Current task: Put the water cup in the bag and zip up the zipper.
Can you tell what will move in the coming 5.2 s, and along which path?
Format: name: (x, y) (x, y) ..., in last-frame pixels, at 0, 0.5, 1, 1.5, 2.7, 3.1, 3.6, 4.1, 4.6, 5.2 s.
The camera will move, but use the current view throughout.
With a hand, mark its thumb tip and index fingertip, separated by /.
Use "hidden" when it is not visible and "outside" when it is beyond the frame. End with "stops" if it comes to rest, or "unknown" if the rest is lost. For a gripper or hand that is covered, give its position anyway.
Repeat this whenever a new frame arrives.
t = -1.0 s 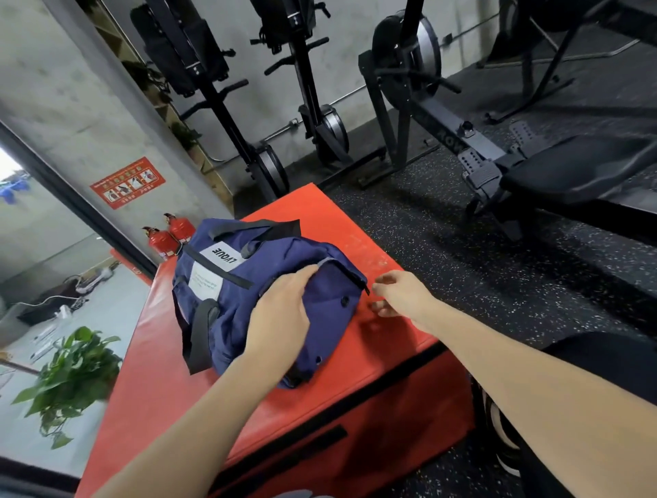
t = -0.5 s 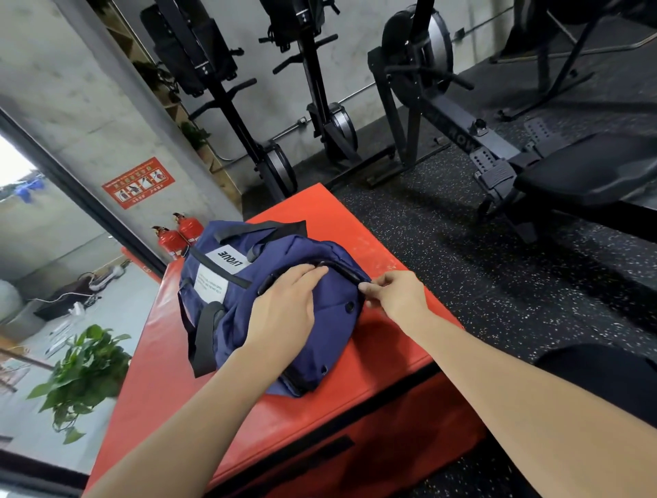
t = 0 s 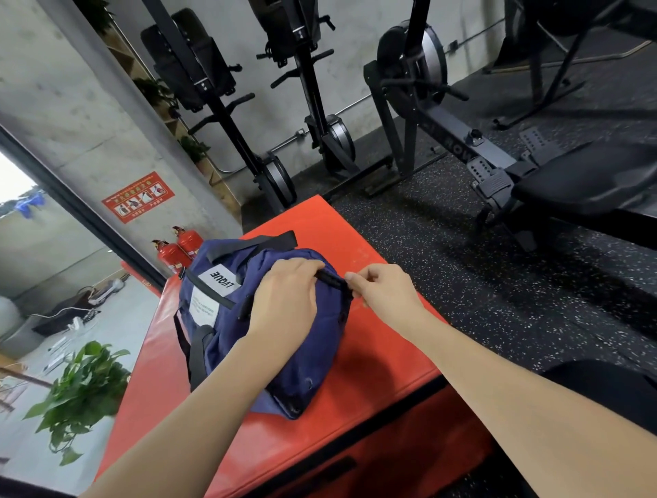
navy blue duffel bag: (263, 320) (272, 322) (271, 322) (262, 326) (260, 319) (246, 327) (246, 318) (230, 331) (250, 317) (256, 307)
left hand: (308, 279)/(319, 263) (346, 285)/(354, 284) (326, 270)/(331, 272) (308, 277)/(313, 281) (262, 356)/(270, 356) (250, 361)/(258, 356) (288, 396)/(296, 395) (225, 349)/(222, 341) (188, 271)/(188, 260) (177, 307)/(180, 299)
right hand: (349, 273)/(354, 292) (356, 286)/(360, 292) (358, 300)/(357, 297) (317, 290)/(311, 278) (346, 277)/(341, 278) (274, 356)/(266, 348) (283, 308)/(282, 306) (280, 318)/(292, 307) (255, 303)/(281, 295) (305, 245)/(302, 224)

